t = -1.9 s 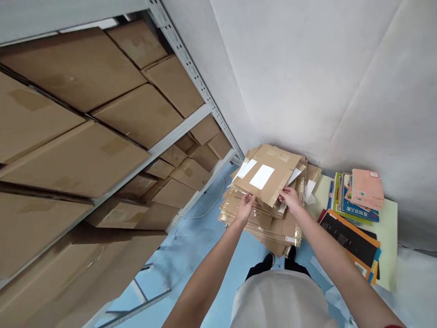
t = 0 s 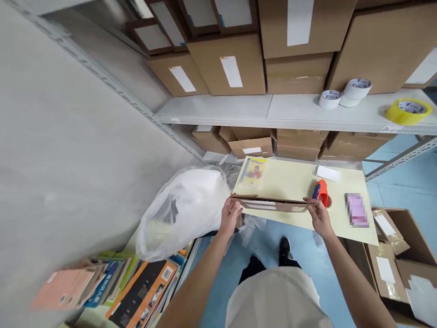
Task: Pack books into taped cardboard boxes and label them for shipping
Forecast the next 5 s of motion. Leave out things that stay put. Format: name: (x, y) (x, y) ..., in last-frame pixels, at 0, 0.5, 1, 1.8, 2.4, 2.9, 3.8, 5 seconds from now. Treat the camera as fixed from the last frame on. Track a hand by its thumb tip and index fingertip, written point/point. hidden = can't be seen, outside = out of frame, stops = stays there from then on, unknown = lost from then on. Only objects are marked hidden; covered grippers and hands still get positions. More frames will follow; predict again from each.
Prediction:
small brown cardboard box: (273, 204) (276, 188) (276, 194) (279, 188) (281, 190) (281, 187) (289, 197) (283, 193)
left hand: (239, 200)/(237, 195) (246, 183)/(248, 183) (255, 184)/(248, 188) (256, 209)/(264, 185) (264, 191)/(265, 186) (267, 188)/(265, 170) (274, 190)/(275, 181) (280, 199)/(283, 186)
right hand: (309, 205)/(306, 202) (309, 191)/(307, 189) (301, 196)/(303, 198) (295, 207)/(298, 188) (299, 196)/(298, 194) (297, 191)/(302, 176) (307, 198)/(308, 191) (315, 197)/(317, 199)

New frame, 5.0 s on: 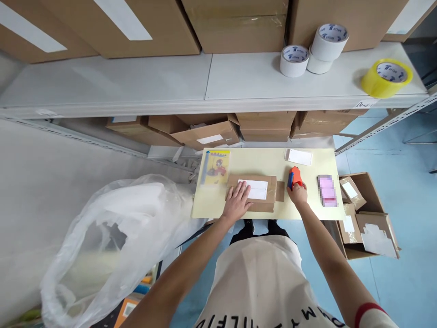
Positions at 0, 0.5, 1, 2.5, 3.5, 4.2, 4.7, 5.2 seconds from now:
small brown cardboard box: (253, 193) (253, 189) (243, 199) (236, 202) (235, 197) (237, 204) (233, 207) (233, 207)
blue and orange tape dispenser: (295, 179) (301, 176) (241, 190) (241, 193) (261, 169) (251, 194) (244, 199) (243, 198)
left hand: (250, 202)/(251, 185) (250, 200)/(251, 185) (246, 210)/(248, 192) (225, 187)/(220, 185) (234, 190)/(224, 151) (228, 200)/(226, 173) (219, 196)/(213, 187) (223, 197)/(222, 187)
right hand: (288, 188)/(291, 189) (307, 181)/(306, 186) (246, 177)/(263, 186) (247, 183)/(261, 194) (265, 159)/(281, 172) (253, 183)/(271, 192) (247, 189)/(264, 197) (246, 190)/(262, 199)

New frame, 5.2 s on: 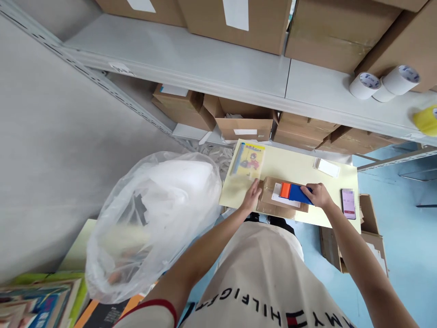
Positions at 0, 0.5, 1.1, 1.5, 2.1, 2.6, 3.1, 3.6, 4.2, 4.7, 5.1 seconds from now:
small brown cardboard box: (281, 199) (287, 197) (298, 191) (297, 188) (295, 190) (296, 191) (295, 192) (290, 190) (291, 192) (296, 192) (292, 197)
blue and orange tape dispenser: (296, 192) (297, 192) (323, 195) (326, 198) (323, 192) (327, 197) (332, 200) stops
left hand: (264, 188)/(258, 179) (277, 207)/(281, 176) (291, 207)/(292, 181) (307, 205)/(306, 184) (313, 210)/(310, 193) (273, 187)/(261, 173) (272, 185)/(268, 175) (272, 177)/(268, 172) (260, 185)/(259, 188) (274, 185)/(270, 184) (277, 215)/(270, 181)
right hand: (300, 186)/(310, 197) (301, 186)/(306, 195) (326, 189)/(330, 197) (329, 191)/(332, 200) (325, 192)/(326, 197) (325, 209)/(323, 201) (313, 189)/(310, 184) unknown

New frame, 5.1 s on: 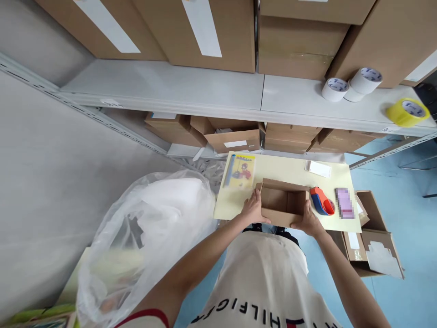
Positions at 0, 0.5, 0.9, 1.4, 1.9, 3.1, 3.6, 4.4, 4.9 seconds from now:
small brown cardboard box: (283, 202) (285, 191) (290, 192) (288, 192) (287, 193) (279, 187) (276, 191) (273, 181) (276, 187)
yellow picture book in plastic wrap: (240, 171) (240, 171) (240, 171) (242, 170) (232, 167) (294, 180) (282, 181) (279, 181) (279, 181)
left hand: (270, 222)/(261, 189) (271, 205)/(263, 182) (261, 202)/(257, 187) (240, 183)/(232, 176) (231, 181)/(226, 173) (267, 179)/(275, 177) (261, 187)/(269, 180) (244, 185)/(235, 182) (256, 212)/(260, 188)
right hand: (291, 223)/(304, 199) (293, 205)/(309, 189) (267, 207)/(260, 193) (265, 206)/(258, 194) (264, 209)/(258, 194) (297, 201)/(306, 188) (293, 203)/(300, 180) (301, 182)/(301, 178) (301, 201)/(291, 189)

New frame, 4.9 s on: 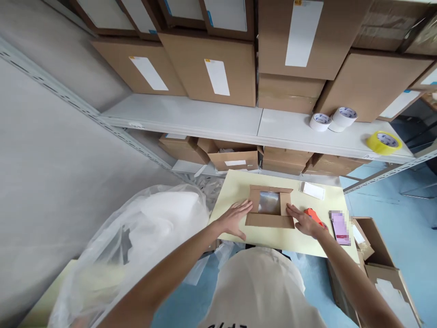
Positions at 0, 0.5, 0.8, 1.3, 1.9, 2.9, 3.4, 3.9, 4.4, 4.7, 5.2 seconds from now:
small brown cardboard box: (270, 206) (273, 202) (269, 205) (273, 206) (276, 215) (271, 214) (271, 215) (274, 216) (279, 212) (275, 211) (275, 212)
blue and orange tape dispenser: (315, 218) (315, 218) (315, 218) (312, 218) (299, 205) (288, 210) (286, 211) (286, 211) (312, 216) (311, 217) (315, 217)
left hand: (248, 231)/(254, 207) (251, 209)/(250, 196) (249, 209)/(251, 194) (265, 217)/(270, 200) (269, 226)/(272, 208) (249, 203)/(251, 209) (252, 212)/(248, 203) (268, 231)/(267, 197) (273, 230)/(270, 199) (302, 235)/(299, 207) (299, 234)/(298, 215)
right hand: (294, 222)/(285, 209) (289, 206)/(296, 192) (289, 209)/(285, 201) (308, 219)/(309, 215) (309, 205)/(312, 214) (290, 201)/(301, 212) (288, 203)/(298, 214) (287, 204)/(295, 213) (313, 210)/(321, 220) stops

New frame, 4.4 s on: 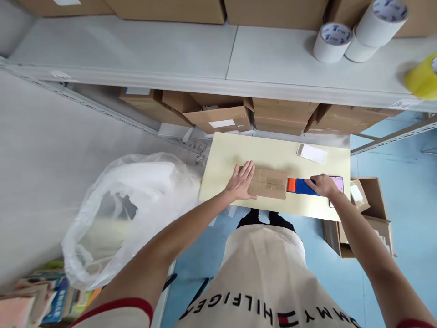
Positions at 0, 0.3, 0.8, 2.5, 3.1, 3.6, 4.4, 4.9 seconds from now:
small brown cardboard box: (265, 182) (260, 181) (259, 182) (247, 180) (247, 176) (244, 176) stops
blue and orange tape dispenser: (302, 186) (301, 186) (307, 187) (308, 190) (308, 190) (308, 190) (299, 186) (290, 201)
left hand: (260, 198)/(258, 167) (289, 204)/(290, 175) (287, 202)/(289, 183) (233, 179)/(231, 170) (231, 180)/(225, 169) (238, 177)/(239, 166) (293, 172)/(293, 162) (288, 184)/(285, 185)
right hand: (306, 180)/(314, 189) (302, 178)/(310, 189) (304, 180)/(313, 187) (261, 185)/(265, 177) (261, 188)/(266, 182) (267, 194)/(268, 191) (301, 198)/(302, 196) (293, 210)/(296, 214)

